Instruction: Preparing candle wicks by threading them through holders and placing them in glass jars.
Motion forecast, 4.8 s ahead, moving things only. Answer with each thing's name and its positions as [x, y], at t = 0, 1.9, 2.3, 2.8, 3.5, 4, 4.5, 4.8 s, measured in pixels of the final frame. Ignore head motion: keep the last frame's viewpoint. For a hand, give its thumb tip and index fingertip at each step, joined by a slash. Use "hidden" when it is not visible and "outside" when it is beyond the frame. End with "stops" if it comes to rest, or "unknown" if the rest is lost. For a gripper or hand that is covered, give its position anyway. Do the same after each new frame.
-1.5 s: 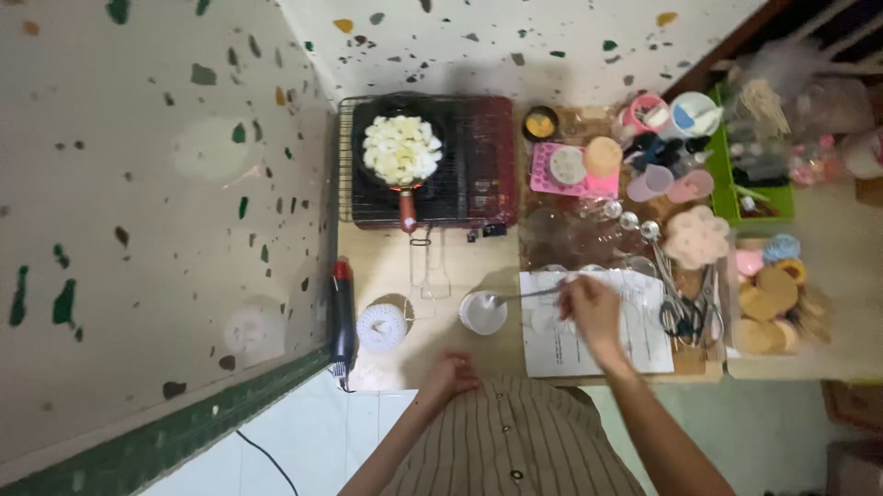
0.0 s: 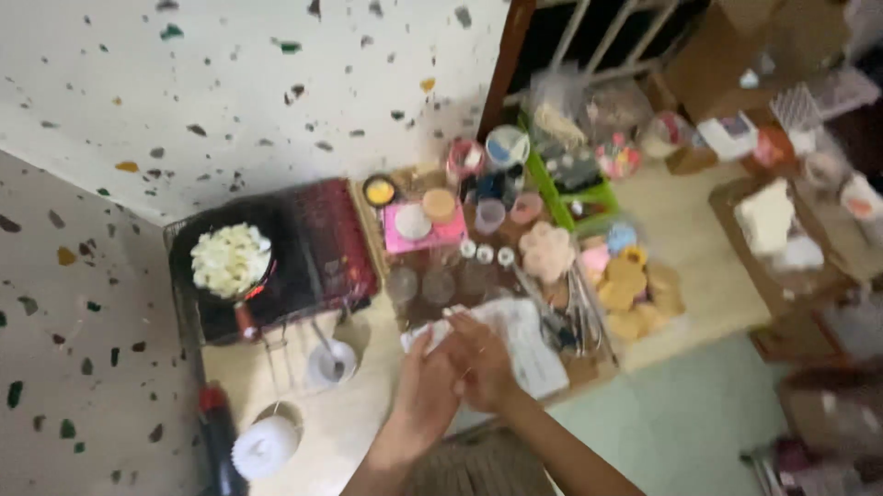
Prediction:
clear zip bag with a few wicks: [556, 99] [594, 96] [579, 203] [558, 261] [522, 289] [450, 326] [508, 323] [498, 327]
left hand: [432, 343]/[431, 310] [369, 382]/[360, 380] [519, 241]/[501, 216] [498, 269]/[483, 246] [461, 284]/[465, 279] [395, 338]/[405, 339] [453, 321]/[460, 316] [442, 328]/[449, 326]
right hand: [464, 353]/[456, 334] [628, 96]/[625, 96] [646, 181]/[636, 187] [610, 288]/[599, 250] [595, 299]/[593, 276] [566, 324]/[560, 313] [544, 328]/[538, 316] [566, 315]/[565, 309]

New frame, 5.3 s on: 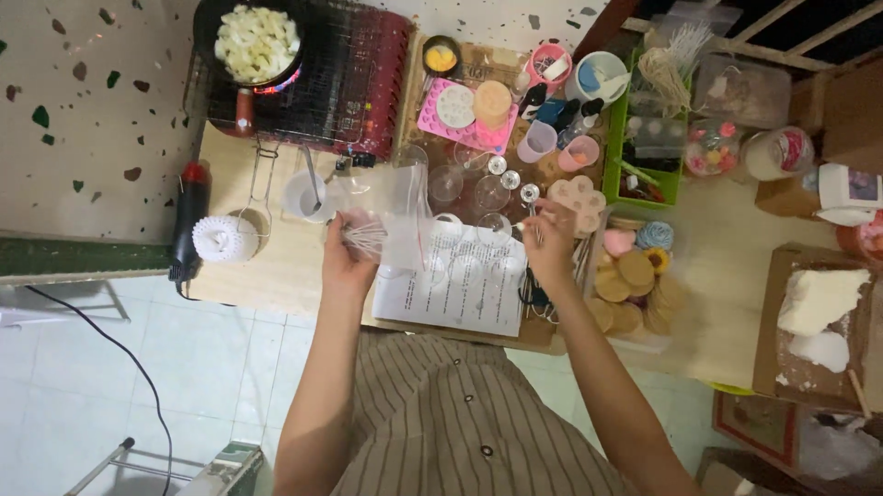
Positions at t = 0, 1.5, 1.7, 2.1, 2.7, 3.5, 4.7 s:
clear zip bag with a few wicks: [381, 218] [369, 224] [370, 223] [422, 222] [452, 224] [509, 239] [493, 243]
single white wick with metal tab: [505, 227] [488, 219] [490, 216] [528, 230] [551, 248] hidden hidden
left hand: [336, 214]/[344, 218] [325, 224]/[332, 226] [326, 222]/[334, 224] [368, 209]/[373, 212] [400, 206]/[412, 209] [475, 233]/[486, 226] [462, 231]/[476, 233]
right hand: [527, 227]/[529, 222] [497, 226]/[498, 223] [509, 221]/[512, 219] [573, 232]/[570, 228] [599, 265]/[606, 261] [538, 263]/[544, 253] [524, 281]/[523, 270]

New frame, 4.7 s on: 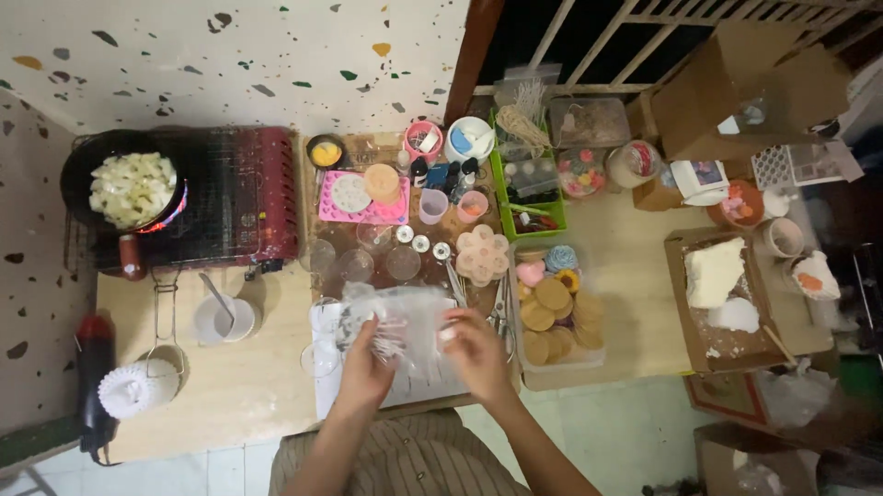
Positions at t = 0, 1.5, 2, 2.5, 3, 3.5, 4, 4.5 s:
clear zip bag with a few wicks: [403, 324] [483, 292] [483, 296] [463, 280] [495, 239] [614, 162] [609, 104] [524, 99]
bundle of beige twine: [521, 128] [521, 128] [521, 128] [521, 128] [521, 128] [521, 128] [524, 164] [519, 166]
left hand: [373, 321]/[387, 317] [492, 274]/[493, 266] [485, 269]/[480, 262] [455, 247]/[449, 245] [489, 208]/[485, 204] [521, 165]/[521, 112] [505, 173]/[514, 150] [518, 169]/[523, 158]
right hand: [439, 352]/[435, 341] [506, 281]/[509, 267] [492, 276]/[496, 265] [486, 265]/[487, 257] [535, 232]/[535, 221] [650, 173]/[635, 142] [614, 116]/[621, 97] [515, 105]/[534, 129]

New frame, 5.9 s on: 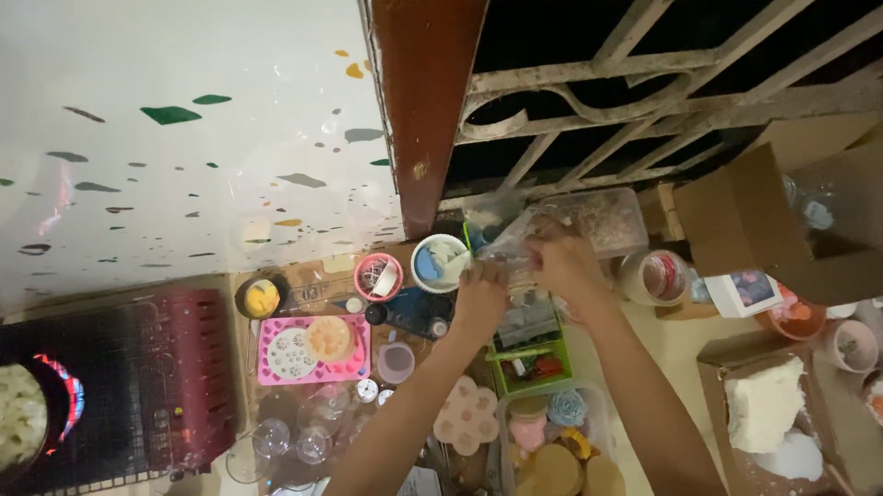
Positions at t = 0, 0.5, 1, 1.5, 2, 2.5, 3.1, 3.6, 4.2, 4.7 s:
clear zip bag full of wicks: [517, 240] [579, 258] [420, 401] outside outside outside outside outside outside outside
bundle of beige twine: [513, 278] [515, 268] [506, 255] stops
left hand: [505, 297]/[501, 272] [496, 297]/[494, 263] [332, 434]/[335, 385] outside outside outside outside outside outside outside
right hand: [540, 260]/[537, 252] [651, 289]/[662, 289] [578, 489]/[555, 460] outside outside outside outside outside outside outside

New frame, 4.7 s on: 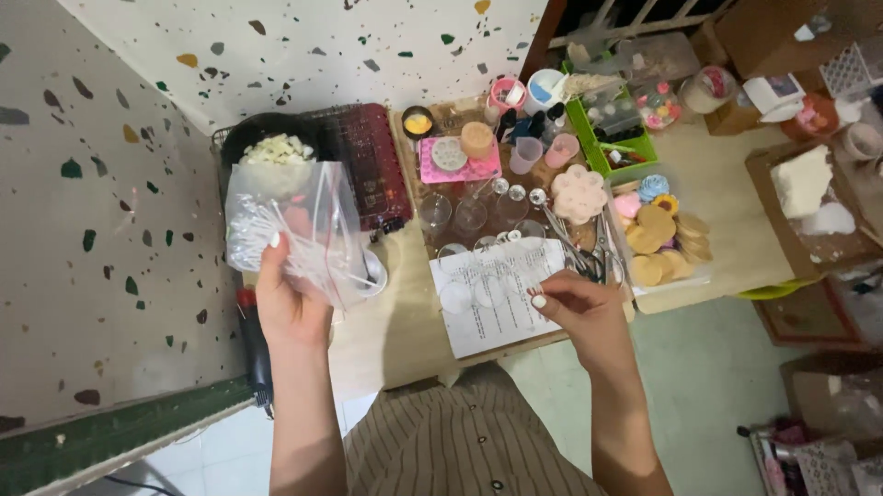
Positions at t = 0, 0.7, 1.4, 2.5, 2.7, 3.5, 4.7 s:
clear zip bag full of wicks: [297, 231] [309, 241] [487, 260] [501, 266] [502, 268] [498, 269] [323, 249]
small bunch of white wicks: [519, 292] [420, 314] hidden [414, 299] stops
small bunch of white wicks: hidden hidden hidden hidden hidden [524, 290] [414, 297]
left hand: [283, 240]/[286, 213] [290, 262]/[300, 241] [465, 274]/[461, 252] [493, 284]/[491, 265] [500, 291]/[495, 267] [487, 283]/[487, 265] [309, 269]/[311, 264]
right hand: [536, 303]/[536, 292] [430, 339]/[437, 326] [565, 297]/[568, 276] [532, 307]/[537, 292] [532, 297]/[533, 279] [534, 295]/[534, 280] [417, 312]/[419, 300]

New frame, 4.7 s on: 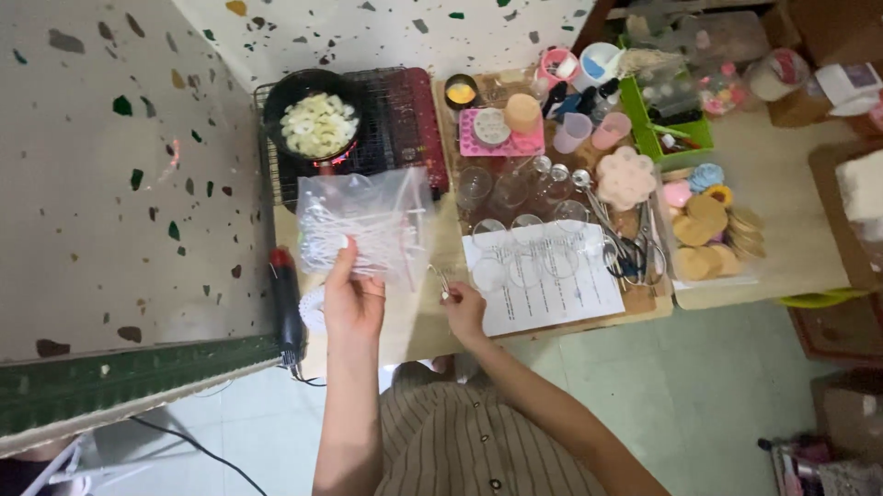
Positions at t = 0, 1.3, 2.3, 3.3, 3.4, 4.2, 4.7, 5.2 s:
clear zip bag full of wicks: [363, 225] [487, 236] [481, 224] [474, 236] [478, 234] [392, 216] [339, 221] [420, 228]
small bunch of white wicks: [441, 281] [462, 301] stops
small bunch of white wicks: hidden hidden [553, 248] [535, 287] [537, 284] [638, 264] [480, 301] [466, 313]
left hand: [348, 244]/[350, 239] [477, 246]/[472, 230] [489, 248]/[475, 228] [455, 230]/[466, 223] [463, 235]/[468, 229] [381, 217]/[383, 213] [321, 228]/[334, 217] [406, 234]/[419, 224]
right hand: [445, 296]/[447, 285] [544, 281]/[540, 264] [582, 256]/[588, 246] [572, 298]/[572, 290] [570, 296]/[570, 288] [653, 276]/[655, 269] [497, 309]/[494, 309] [491, 302]/[492, 286]

